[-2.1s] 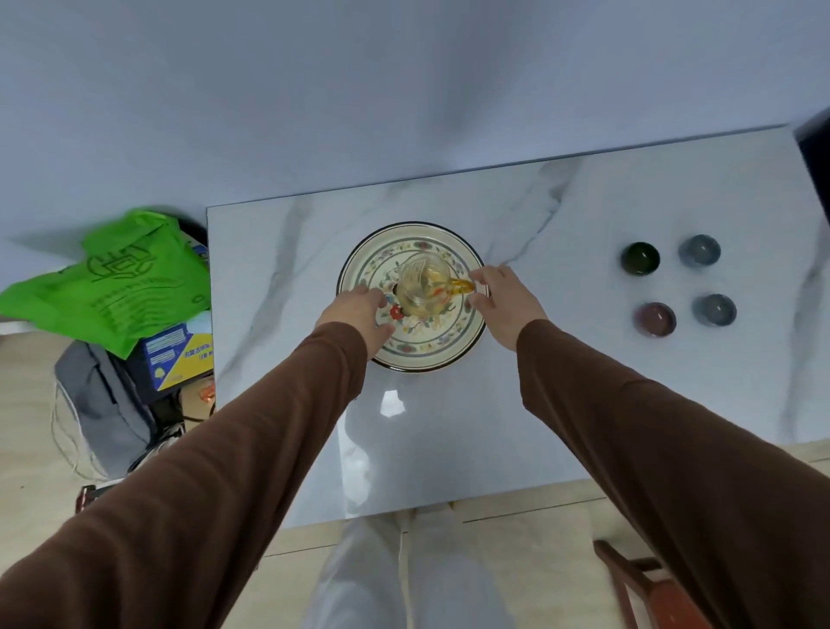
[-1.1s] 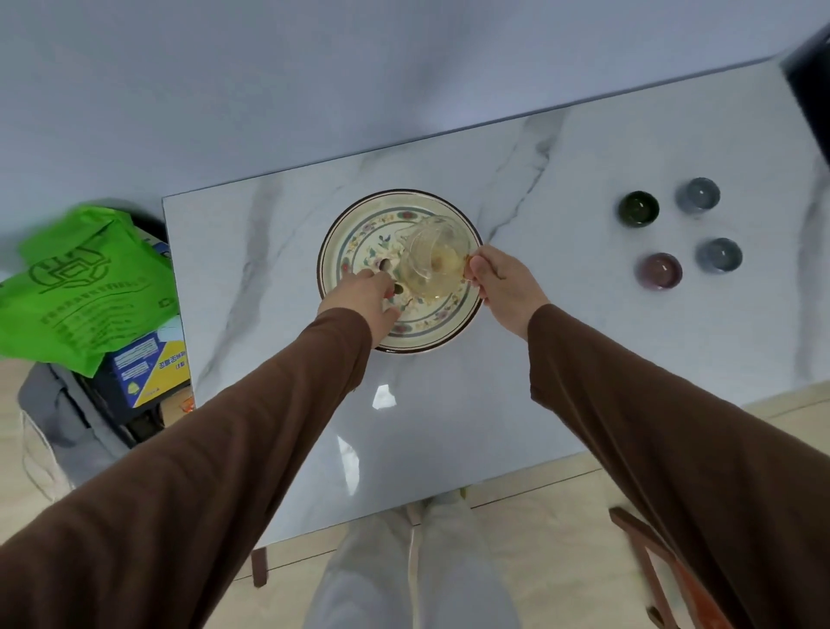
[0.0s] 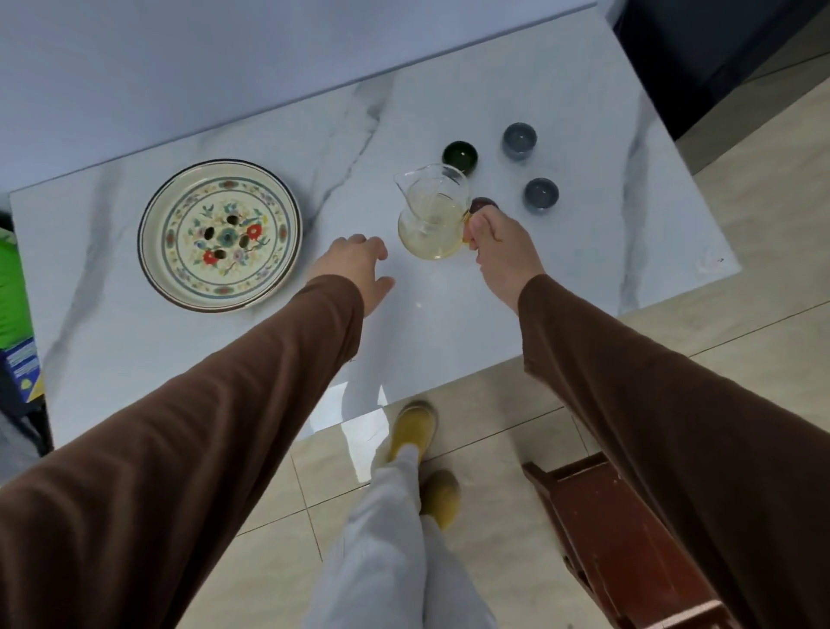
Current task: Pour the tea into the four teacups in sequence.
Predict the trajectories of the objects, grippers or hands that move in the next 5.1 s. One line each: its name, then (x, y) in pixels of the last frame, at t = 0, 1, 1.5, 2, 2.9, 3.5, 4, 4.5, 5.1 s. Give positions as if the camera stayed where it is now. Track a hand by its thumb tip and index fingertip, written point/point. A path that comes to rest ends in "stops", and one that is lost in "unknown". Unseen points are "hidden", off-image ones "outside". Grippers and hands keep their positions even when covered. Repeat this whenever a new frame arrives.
glass fairness cup with yellow handle: (433, 214) (531, 79) (549, 78) (540, 78) (502, 119) stops
left hand: (390, 276)/(382, 253) (482, 175)/(462, 159) (490, 172)/(468, 157) (475, 163)/(453, 142) (454, 182)/(428, 157) (460, 184)/(431, 160) (458, 182)/(430, 157) (455, 180)/(434, 157) (453, 176)/(435, 159)
right hand: (478, 220)/(468, 240) (562, 92)/(556, 116) (573, 87)/(574, 105) (560, 60)/(561, 85) (518, 79)/(514, 97) (505, 86)/(506, 94) (492, 91)/(497, 95) (493, 89)/(499, 90) (493, 88)/(497, 86)

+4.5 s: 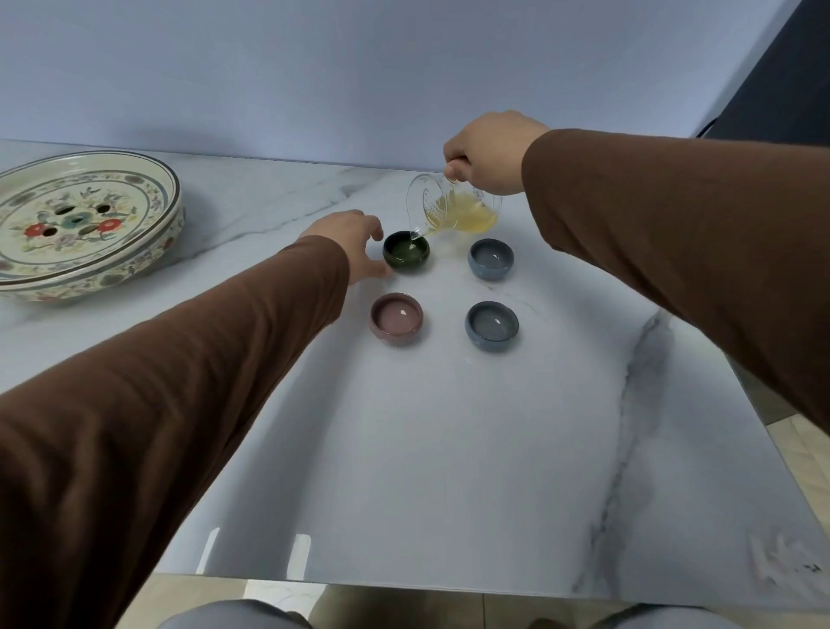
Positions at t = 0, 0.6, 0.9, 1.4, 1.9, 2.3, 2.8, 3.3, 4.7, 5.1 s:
glass fairness cup with yellow handle: (455, 204) (453, 200) (454, 200) (451, 197) (451, 198) (456, 199) (463, 186) (449, 256) (444, 270) (443, 270)
left hand: (388, 267)/(376, 236) (383, 258)/(373, 235) (383, 258)/(373, 235) (382, 257)/(372, 232) (383, 259)/(372, 234) (385, 262)/(376, 235) (384, 260)/(373, 233) (355, 304)/(345, 270) (385, 338)/(367, 307) (386, 335)/(366, 305)
right hand: (451, 163)/(464, 175) (448, 158)/(461, 168) (446, 158)/(460, 168) (442, 153)/(458, 165) (444, 153)/(461, 163) (452, 157)/(467, 170) (495, 136)/(492, 164) (463, 197)/(468, 225) (434, 225)/(449, 230) (430, 226)/(445, 228)

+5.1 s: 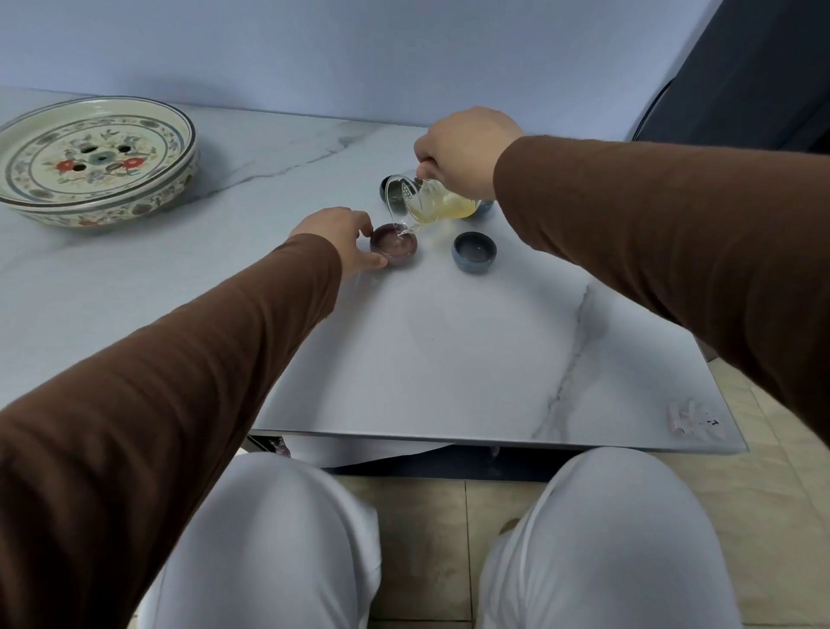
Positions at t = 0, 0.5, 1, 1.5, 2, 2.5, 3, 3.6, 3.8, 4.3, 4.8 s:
glass fairness cup with yellow handle: (433, 198) (426, 198) (423, 197) (423, 196) (461, 189) (526, 159) (549, 157) (532, 164) (529, 162) (518, 160) (513, 153)
left hand: (385, 257)/(367, 234) (386, 257)/(366, 233) (386, 258)/(367, 233) (388, 257)/(369, 233) (386, 259)/(368, 236) (451, 214)/(432, 184) (485, 213)/(466, 172) (481, 218)/(467, 188) stops
right hand: (423, 157)/(435, 163) (417, 153)/(435, 157) (416, 154)/(430, 155) (418, 153)/(428, 156) (479, 144)/(479, 168) (566, 118)/(554, 140) (577, 119)/(571, 140) (547, 123)/(549, 136) (540, 123)/(544, 132) (526, 124)/(534, 127) (523, 122)/(533, 122)

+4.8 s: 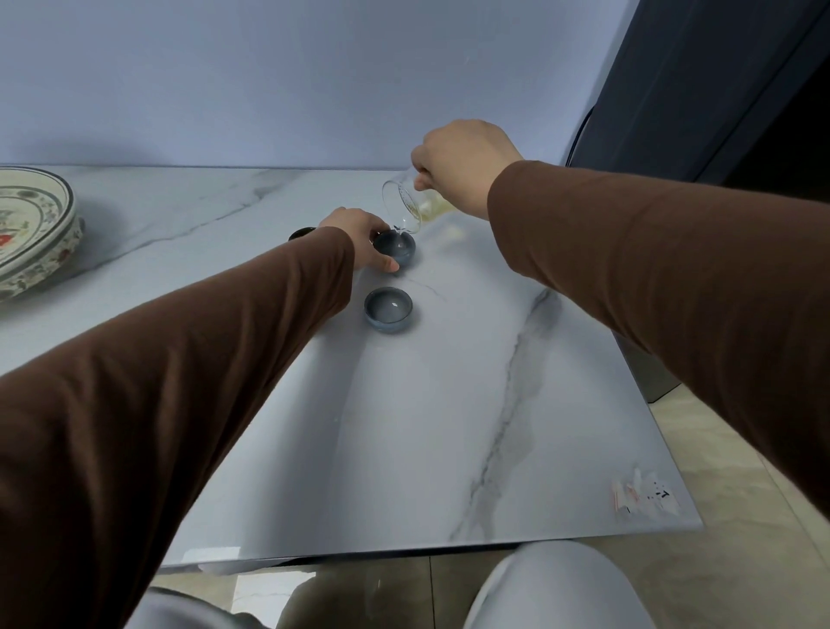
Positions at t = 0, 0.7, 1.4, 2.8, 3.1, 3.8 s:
glass fairness cup with yellow handle: (420, 200) (413, 200) (417, 200) (442, 268) (429, 265) (407, 264)
left hand: (398, 265)/(386, 234) (397, 265)/(385, 233) (399, 265)/(385, 234) (404, 332)/(376, 298) stops
right hand: (424, 167)/(438, 165) (418, 167)/(429, 162) (422, 167)/(435, 167) (443, 219)/(457, 223) (423, 224)/(443, 221) (404, 224)/(420, 214)

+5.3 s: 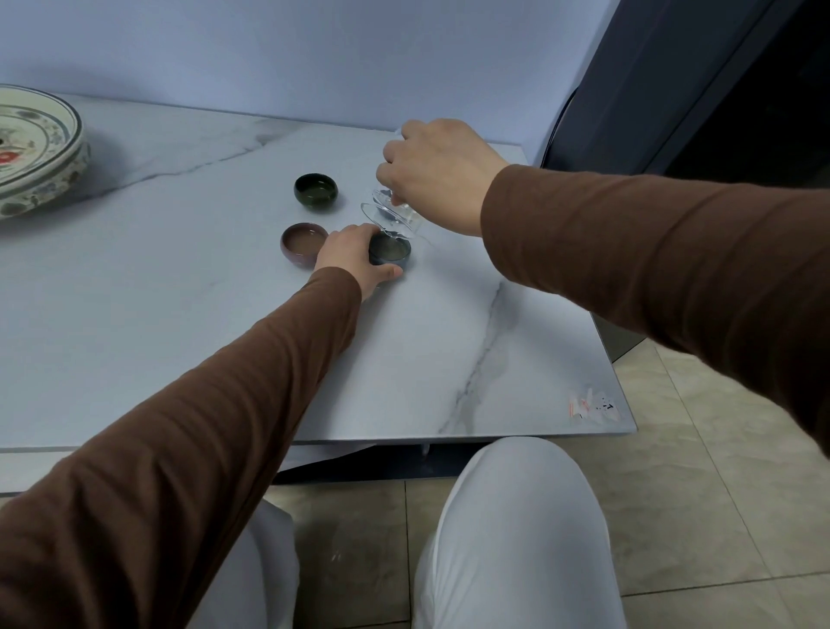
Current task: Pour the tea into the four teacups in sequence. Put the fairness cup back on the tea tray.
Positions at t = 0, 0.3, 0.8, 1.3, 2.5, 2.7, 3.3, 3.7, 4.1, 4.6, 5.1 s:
glass fairness cup with yellow handle: (396, 211) (402, 212) (444, 218) (458, 228) (369, 98) (334, 25) outside outside outside outside outside
left hand: (400, 269)/(379, 240) (400, 270)/(380, 239) (399, 271)/(376, 237) (397, 264)/(377, 220) (311, 147)/(304, 129) (261, 75)/(253, 65) outside outside outside outside outside
right hand: (404, 174)/(411, 177) (410, 178)/(417, 178) (447, 183)/(459, 192) (474, 183)/(479, 204) (408, 71)/(402, 104) outside/(373, 43) outside outside outside outside outside

